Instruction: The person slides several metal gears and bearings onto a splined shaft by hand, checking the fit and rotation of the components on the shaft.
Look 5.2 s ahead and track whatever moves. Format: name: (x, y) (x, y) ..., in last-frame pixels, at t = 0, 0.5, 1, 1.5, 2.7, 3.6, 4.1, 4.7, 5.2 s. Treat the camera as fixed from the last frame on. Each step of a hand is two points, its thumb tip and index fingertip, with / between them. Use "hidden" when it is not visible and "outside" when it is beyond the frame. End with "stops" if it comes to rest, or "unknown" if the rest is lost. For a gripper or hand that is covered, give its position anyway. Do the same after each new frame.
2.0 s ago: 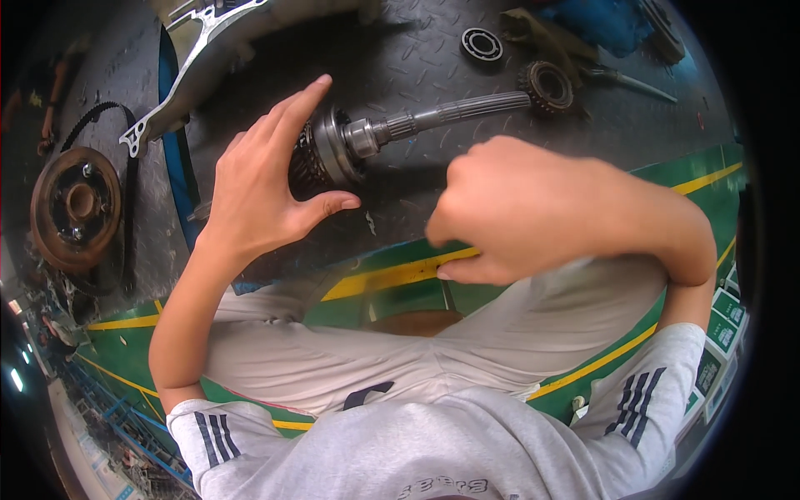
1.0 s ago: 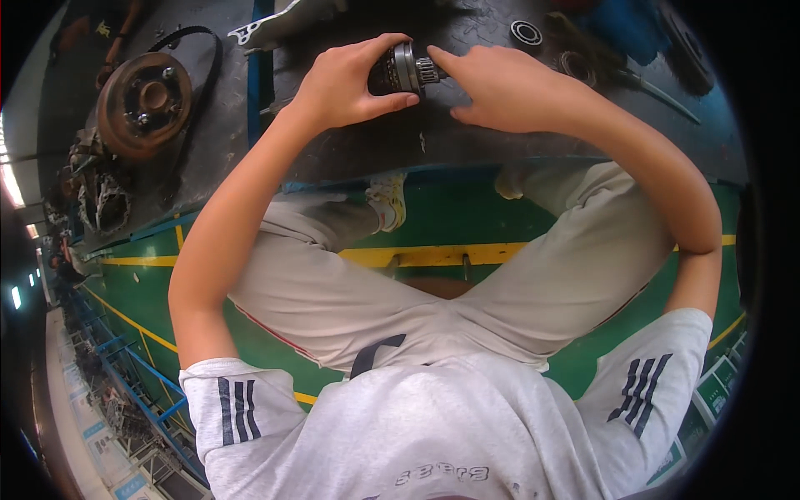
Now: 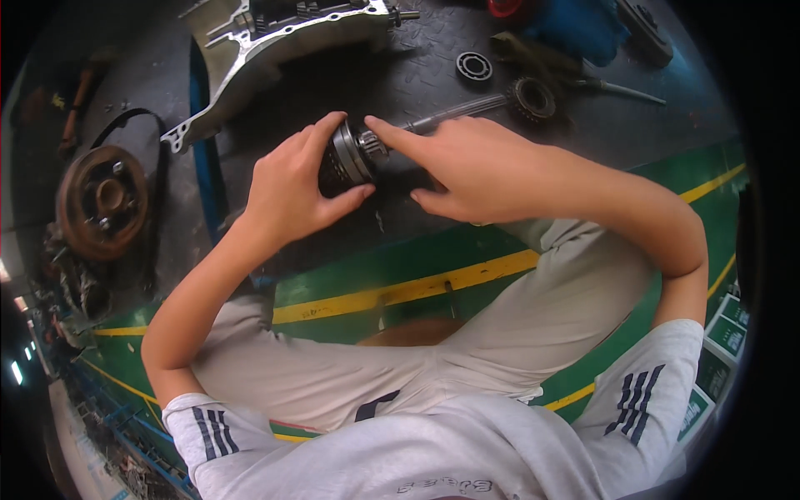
splined shaft with gear cluster: (350, 154) (371, 164) (363, 153) (355, 161) (356, 161) (351, 166) (356, 164) stops
steel ball bearing: (474, 66) (474, 66) (474, 66) (474, 66) (474, 66) (474, 66) (480, 54) (486, 40) (534, 127)
left hand: (359, 187)/(343, 112) (367, 204)/(356, 125) (356, 188)/(353, 110) (352, 202)/(353, 121) (355, 199)/(351, 119) (352, 203)/(346, 121) (350, 201)/(348, 118) (355, 197)/(351, 117) (363, 193)/(347, 117)
right hand: (431, 190)/(386, 121) (423, 199)/(385, 135) (416, 192)/(414, 168) (447, 233)/(406, 188) (464, 247)/(474, 233) (417, 198)/(380, 128) (451, 80)/(436, 58) (492, 55)/(473, 21) (517, 107)/(529, 118)

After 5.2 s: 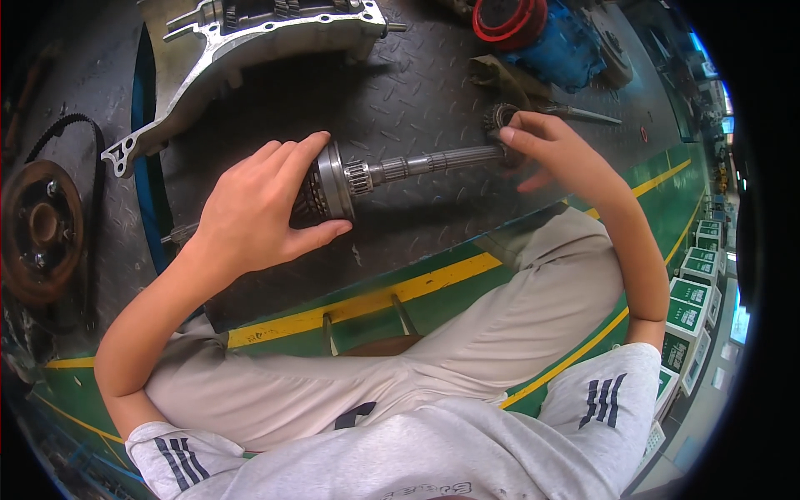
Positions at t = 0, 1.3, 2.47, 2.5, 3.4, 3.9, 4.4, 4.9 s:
splined shaft with gear cluster: (332, 182) (337, 188) (341, 190) (342, 191) (343, 192) (342, 193) (344, 192) (353, 189)
steel ball bearing: (511, 150) (424, 174) (381, 180) (381, 180) (386, 184) (396, 185) (387, 183) (409, 175)
left hand: (335, 220)/(322, 133) (324, 227)/(331, 136) (330, 228)/(331, 137) (330, 229)/(331, 137) (330, 230)/(334, 139) (328, 230)/(332, 140) (330, 230)/(335, 137) (335, 227)/(338, 135)
right hand: (500, 131)/(503, 140) (459, 193)/(430, 136) (461, 190)/(431, 157) (458, 194)/(416, 143) (392, 210)/(365, 149) (403, 212)/(380, 157) (385, 217)/(366, 161) (395, 205)/(387, 159)

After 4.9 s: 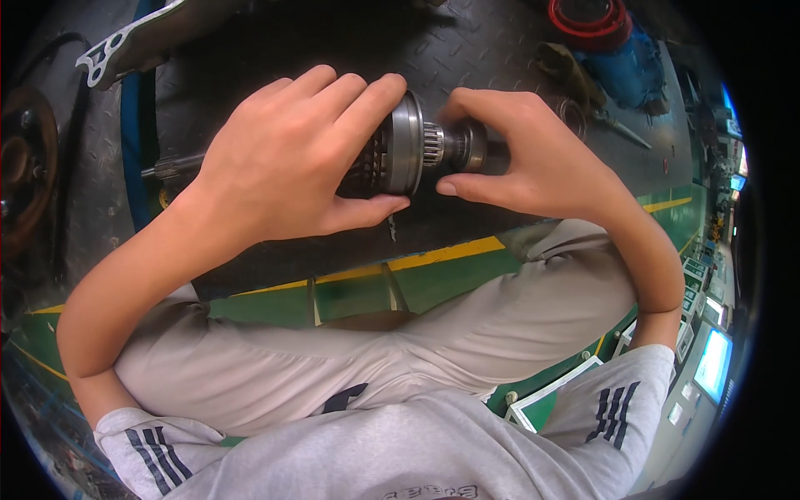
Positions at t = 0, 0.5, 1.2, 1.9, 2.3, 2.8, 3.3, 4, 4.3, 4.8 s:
splined shaft with gear cluster: (404, 146) (395, 147) (378, 141) (374, 139) (376, 138) (385, 141) (389, 137) (380, 135) (386, 138) (395, 136)
steel ball bearing: (474, 146) (504, 149) (611, 154) (556, 117) (468, 127) (463, 134) (586, 154) (465, 139) (448, 140) (445, 137)
needle roller bearing cage: (432, 145) (456, 148) (478, 147) (478, 147) (457, 144) (424, 140) stops
steel sleeve bushing: (454, 145) (485, 149) (584, 153) (517, 96) stops
left hand: (368, 188)/(403, 78) (358, 191)/(400, 80) (345, 187)/(386, 78) (348, 182)/(389, 78) (353, 182)/(392, 75) (359, 185)/(398, 75) (361, 183)/(400, 75) (356, 183)/(392, 73) (359, 183)/(397, 72) (370, 182)/(402, 71)
right hand: (450, 177)/(448, 121) (460, 170)/(456, 128) (582, 171)/(575, 138) (526, 126)/(524, 81) (433, 151)/(441, 116) (442, 162)/(439, 114) (559, 197)/(553, 109) (431, 187)/(417, 75) (472, 179)/(464, 115) (456, 171)/(456, 110)

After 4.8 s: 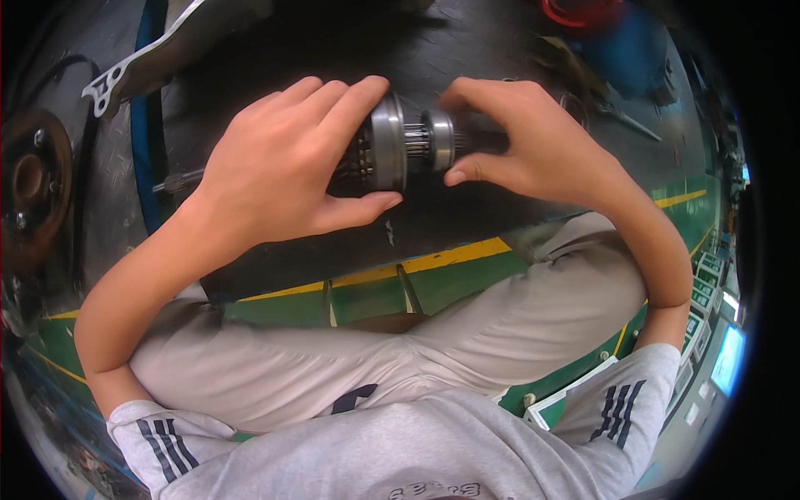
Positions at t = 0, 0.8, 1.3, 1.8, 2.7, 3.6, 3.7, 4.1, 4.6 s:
steel ball bearing: (439, 140) (443, 147) (574, 142) (558, 96) (440, 133) (418, 137) (423, 139) (424, 144) (431, 146)
needle roller bearing cage: (416, 141) (421, 145) (543, 143) (536, 93) (540, 103) stops
right hand: (452, 173)/(449, 112) (428, 176)/(413, 109) (541, 161)/(536, 133) (543, 103)/(539, 69) (433, 180)/(413, 94) (432, 167)/(423, 109) (437, 173)/(424, 111) (465, 182)/(452, 119) (426, 175)/(420, 112)

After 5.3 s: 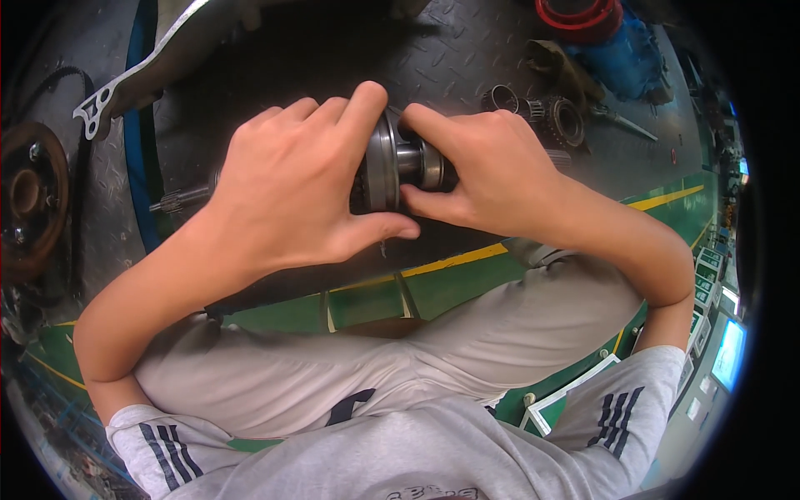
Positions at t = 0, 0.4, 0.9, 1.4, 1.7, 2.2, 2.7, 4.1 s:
splined shaft with gear cluster: (381, 162) (382, 181) (386, 183) (382, 176) (365, 179) (359, 170) (346, 162) (347, 120)
steel ball bearing: (431, 165) (440, 165) (441, 163) (442, 168) (502, 150) (554, 159) (521, 55) (511, 60)
left hand: (370, 211)/(378, 101) (369, 214)/(385, 121) (386, 208)/(396, 118) (375, 206)/(385, 127) (368, 199)/(372, 125) (366, 195)/(360, 121) (363, 213)/(365, 94) (259, 191)/(267, 94)
right hand: (411, 188)/(423, 137) (428, 195)/(437, 172) (427, 195)/(419, 160) (426, 194)/(425, 159) (475, 188)/(468, 160) (536, 181)/(531, 154) (526, 63)/(504, 36) (541, 116)/(526, 84)

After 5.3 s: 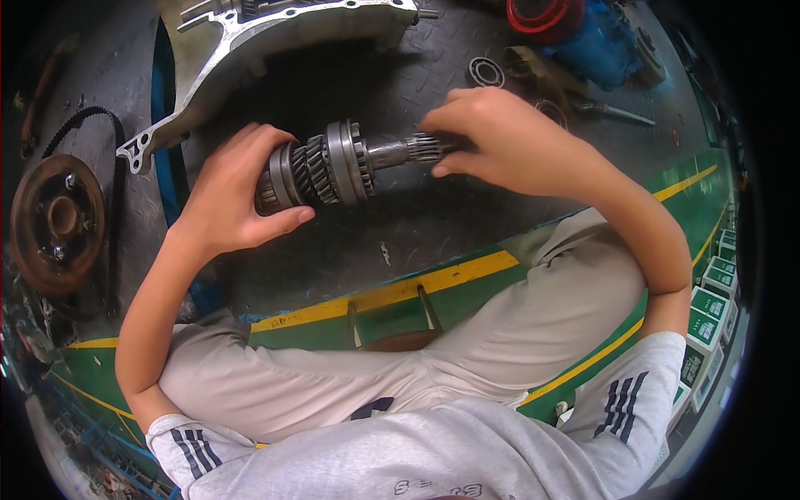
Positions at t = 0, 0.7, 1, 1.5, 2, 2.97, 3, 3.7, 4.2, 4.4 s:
splined shaft with gear cluster: (346, 162) (349, 161) (355, 165) (389, 173) (407, 166) (373, 164) (372, 162) (361, 186) (337, 176) (332, 178)
needle roller bearing cage: (424, 147) (392, 170) stops
left hand: (303, 214)/(288, 143) (284, 220)/(263, 136) (293, 216)/(277, 159) (313, 232)/(298, 146) (307, 223)/(286, 160) (296, 216)/(276, 157) (295, 215)/(274, 157) (311, 230)/(342, 147) (294, 224)/(317, 142) (292, 222)/(315, 142)
right hand: (440, 165)/(436, 136) (438, 170)/(450, 137) (418, 177)/(451, 147) (424, 185)/(456, 154) (432, 182)/(460, 153) (403, 181)/(432, 147) (402, 180)/(429, 145) (476, 97)/(468, 82) (519, 127)/(498, 108) (534, 155)/(516, 117)

